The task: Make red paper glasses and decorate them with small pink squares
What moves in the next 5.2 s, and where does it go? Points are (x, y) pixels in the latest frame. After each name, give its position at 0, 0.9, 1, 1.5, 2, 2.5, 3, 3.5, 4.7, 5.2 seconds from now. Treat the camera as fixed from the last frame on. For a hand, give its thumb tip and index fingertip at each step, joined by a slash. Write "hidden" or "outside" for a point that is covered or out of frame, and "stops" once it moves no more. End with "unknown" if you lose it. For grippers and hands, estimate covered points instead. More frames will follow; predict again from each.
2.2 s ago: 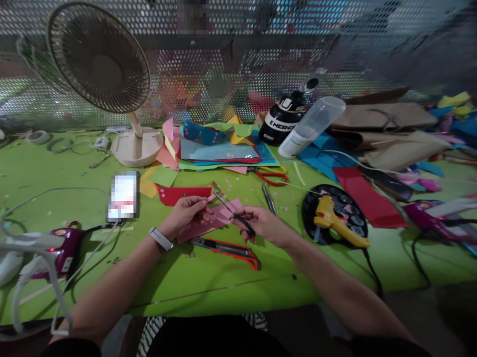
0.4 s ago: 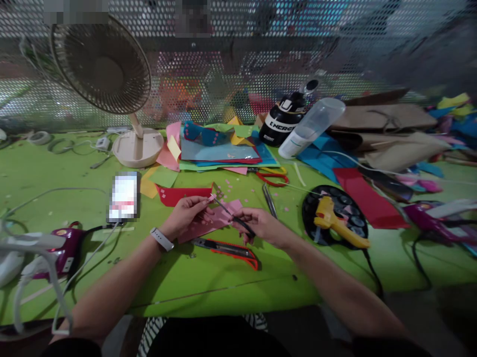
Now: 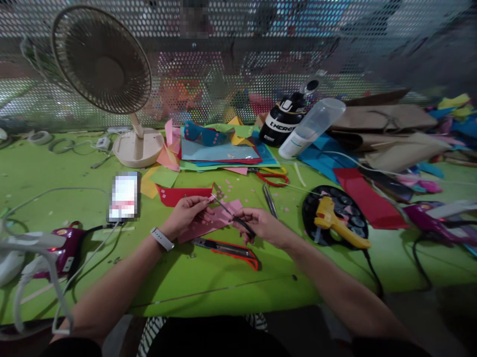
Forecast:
black-handled scissors: (235, 216) (237, 214) (237, 214) (236, 216) (236, 216) (236, 217) (247, 198) (231, 213) (238, 213) (223, 212)
tiny pink paper strip: (211, 198) (212, 197) (212, 198) (211, 197) (211, 197) (211, 198) (211, 197) (216, 213) (224, 213) (224, 216)
left hand: (212, 201)/(213, 205) (211, 199)/(211, 207) (211, 199)/(211, 206) (210, 199)/(211, 204) (211, 200)/(211, 205) (211, 200)/(211, 205) (210, 199)/(212, 204) (229, 223)/(222, 223) (227, 221)/(220, 217) (226, 219)/(220, 217)
right hand: (231, 226)/(231, 223) (232, 223)/(233, 221) (232, 224)/(233, 221) (231, 226)/(232, 223) (231, 226)/(231, 223) (231, 227)/(231, 224) (243, 209)/(244, 198) (227, 224)/(227, 206) (238, 229)/(235, 213) (231, 226)/(231, 203)

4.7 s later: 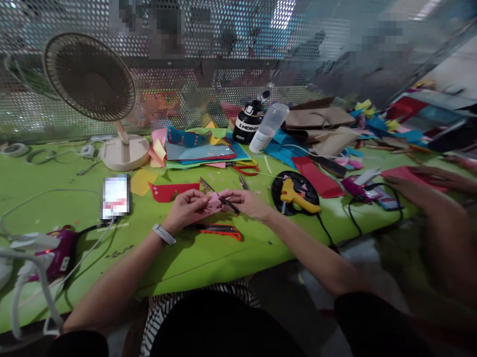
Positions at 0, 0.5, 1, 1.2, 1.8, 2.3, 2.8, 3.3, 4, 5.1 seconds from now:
black-handled scissors: (221, 197) (209, 200) (204, 196) (204, 196) (203, 192) (205, 193) (209, 191) (216, 181) (219, 182) (216, 184)
left hand: (211, 201)/(206, 201) (211, 201)/(206, 202) (206, 196)/(201, 198) (207, 197)/(203, 199) (207, 196)/(202, 198) (205, 194)/(200, 196) (205, 193)/(201, 196) (210, 198)/(208, 201) (209, 196)/(206, 200) (206, 195)/(201, 192)
right hand: (222, 209)/(219, 199) (217, 210)/(215, 192) (211, 204)/(208, 191) (210, 206)/(207, 193) (218, 195)/(212, 191) (210, 204)/(210, 190) (213, 202)/(209, 186) (211, 197)/(216, 174) (214, 198)/(214, 178) (221, 194)/(220, 193)

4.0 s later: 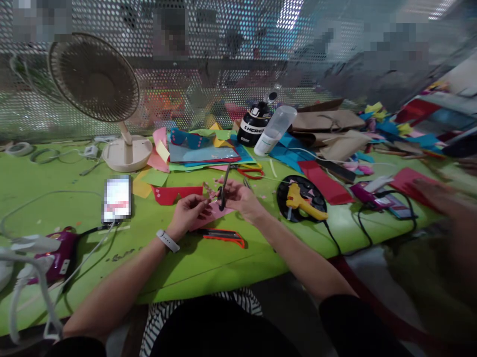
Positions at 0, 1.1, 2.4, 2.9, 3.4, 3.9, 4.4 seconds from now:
black-handled scissors: (224, 188) (220, 190) (244, 169) (250, 171) stops
pink rectangular paper sheet: (212, 214) (212, 214) (212, 214) (225, 206) (223, 208) (227, 205) (228, 192)
red paper glasses: (177, 193) (177, 193) (177, 193) (177, 193) (177, 193) (177, 193) (188, 197)
left hand: (213, 201)/(209, 204) (210, 200)/(204, 196) (212, 205)/(212, 201) (217, 214)/(221, 210) (209, 216)/(212, 210) (154, 190)/(151, 178) (160, 188)/(156, 186)
right hand: (218, 203)/(218, 182) (225, 198)/(224, 198) (251, 173)/(246, 169) (248, 179)/(244, 177) (251, 192)/(253, 193) (250, 193)/(248, 190) (241, 197)/(236, 190)

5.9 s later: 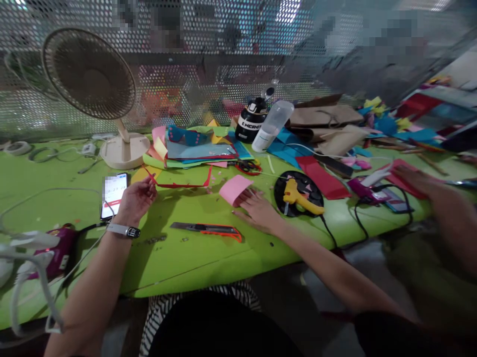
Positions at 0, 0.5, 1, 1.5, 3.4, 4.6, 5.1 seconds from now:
red paper glasses: (181, 183) (182, 186) (174, 178) (174, 178) (171, 184) stops
yellow hot glue gun: (299, 197) (299, 197) (299, 197) (299, 197) (200, 193) hidden hidden
left hand: (148, 187)/(153, 176) (151, 187)/(151, 181) (148, 184)/(146, 183) (149, 183)/(147, 183) (157, 183)/(154, 188) (162, 184)/(159, 188) (162, 184)/(159, 189)
right hand: (234, 212)/(234, 200) (261, 193)/(257, 188) (262, 196)/(260, 195) (270, 184)/(264, 181) (200, 206)/(194, 205) unknown

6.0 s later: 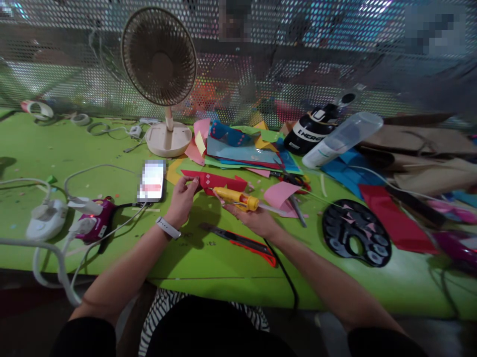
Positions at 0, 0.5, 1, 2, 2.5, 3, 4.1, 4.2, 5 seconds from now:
pink rectangular paper sheet: (282, 196) (282, 196) (282, 196) (282, 196) (282, 196) (282, 196) (287, 189) (289, 178) (292, 178)
yellow hot glue gun: (238, 198) (236, 200) (285, 206) (361, 217) (364, 223) stops
metal tweezers: (297, 211) (297, 211) (297, 211) (297, 211) (297, 211) (308, 199) hidden hidden (291, 203)
left hand: (201, 179)/(198, 181) (201, 179)/(198, 182) (202, 180)/(199, 182) (196, 173)/(190, 175) stops

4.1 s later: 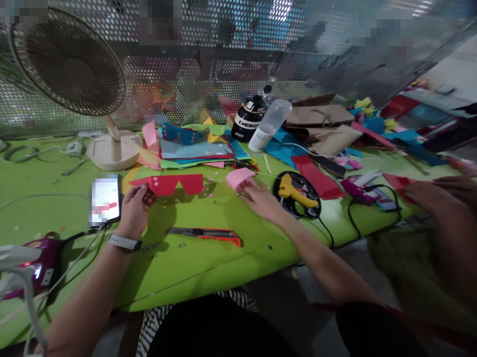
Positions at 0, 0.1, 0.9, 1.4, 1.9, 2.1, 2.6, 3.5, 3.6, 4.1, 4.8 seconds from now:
metal tweezers: hidden hidden (239, 192) (253, 193) (249, 201) (249, 187) (235, 181) (233, 184) (233, 183) (232, 182) (236, 187)
left hand: (149, 183)/(144, 187) (149, 183)/(144, 187) (149, 184)/(144, 188) (148, 185)/(144, 188) (146, 185)/(143, 188) (145, 186)/(143, 188) (146, 186)/(144, 189) (149, 187)/(147, 188) (150, 187)/(147, 189) (149, 186)/(146, 188) (156, 190)/(152, 195)
right hand: (240, 197)/(240, 193) (239, 191)/(239, 187) (239, 202)/(233, 182) (248, 191)/(232, 181) (229, 196)/(221, 197) (227, 189)/(224, 192) (215, 186)/(216, 183) (215, 188)/(213, 187) (215, 188)/(214, 186) (215, 187)/(213, 186) (211, 188)/(210, 187)

